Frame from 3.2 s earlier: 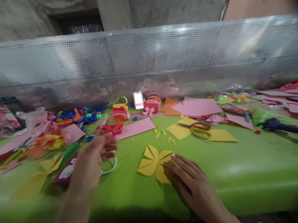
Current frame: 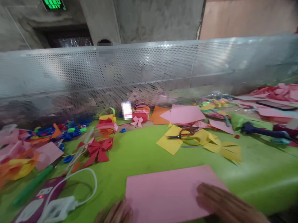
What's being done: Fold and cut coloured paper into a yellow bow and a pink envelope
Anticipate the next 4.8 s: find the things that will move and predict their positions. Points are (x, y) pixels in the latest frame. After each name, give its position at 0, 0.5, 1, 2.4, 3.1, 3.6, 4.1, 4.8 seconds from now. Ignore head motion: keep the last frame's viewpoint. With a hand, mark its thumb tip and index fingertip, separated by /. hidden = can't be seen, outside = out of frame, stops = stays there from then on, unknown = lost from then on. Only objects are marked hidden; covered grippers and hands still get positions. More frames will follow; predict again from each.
pink paper sheet: (173, 193) (163, 197) (151, 201) (152, 196) (153, 194) (155, 180) (152, 183) (153, 179)

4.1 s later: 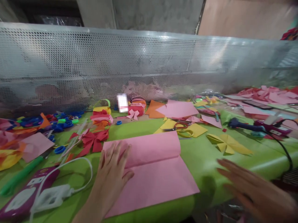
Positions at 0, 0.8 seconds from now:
right hand: (217, 193)/(204, 173) (176, 173)/(173, 177)

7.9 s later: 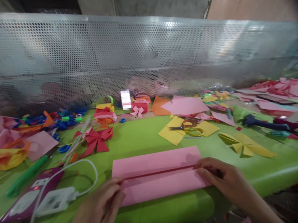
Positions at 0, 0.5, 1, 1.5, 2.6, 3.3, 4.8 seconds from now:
left hand: (123, 192)/(123, 187) (125, 179)/(123, 178) unknown
right hand: (198, 168)/(197, 170) (194, 162)/(197, 167) (191, 162)/(197, 169) (192, 161)/(196, 169) (191, 160)/(190, 166) (173, 201)/(167, 180) (173, 192)/(164, 183)

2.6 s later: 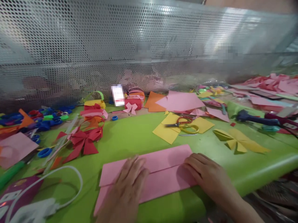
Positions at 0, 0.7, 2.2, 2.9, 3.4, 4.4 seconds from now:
pink paper sheet: (149, 175) (150, 173) (149, 179) (147, 179) (146, 186) (146, 186)
left hand: (135, 184)/(147, 170) (153, 216)/(161, 177) (149, 210)/(146, 183) (127, 208)/(142, 191) (121, 211)/(137, 186) (118, 213)/(135, 191)
right hand: (186, 161)/(184, 166) (167, 207)/(160, 184) (167, 197)/(157, 187) (168, 193)/(156, 188) (167, 202)/(152, 193) (188, 204)/(167, 193)

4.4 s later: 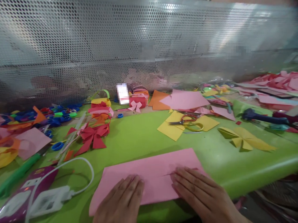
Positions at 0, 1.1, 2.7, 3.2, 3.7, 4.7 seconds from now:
pink paper sheet: (153, 178) (149, 182) (152, 179) (154, 180) (148, 181) (157, 195)
left hand: (127, 200)/(142, 182) (138, 213)/(148, 191) (169, 221)/(165, 190) unknown
right hand: (193, 195)/(172, 185) (170, 213)/(163, 176) (172, 207)/(164, 181) (172, 206)/(162, 180) (171, 208)/(162, 176) (208, 194)/(184, 188)

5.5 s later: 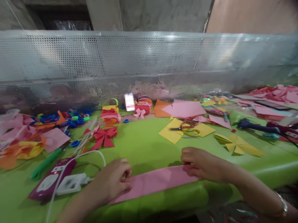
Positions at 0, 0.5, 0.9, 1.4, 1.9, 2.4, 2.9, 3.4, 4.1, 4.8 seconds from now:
pink paper sheet: (156, 182) (151, 169) (153, 170) (154, 175) (154, 175) (145, 178) (144, 164) (141, 127) (153, 140) (147, 148)
left hand: (126, 180)/(126, 179) (138, 186)/(131, 179) (144, 191)/(140, 174) (153, 206)/(154, 172) (171, 218)/(160, 170) outside/(111, 187) (132, 183)/(93, 169) unknown
right hand: (191, 165)/(190, 169) (172, 166)/(163, 162) (173, 169)/(165, 168) (156, 189)/(155, 162) (170, 197)/(167, 166) (169, 195)/(166, 168) (187, 159)/(180, 155) (149, 144)/(149, 150) (157, 139)/(152, 135) (147, 146)/(146, 131)

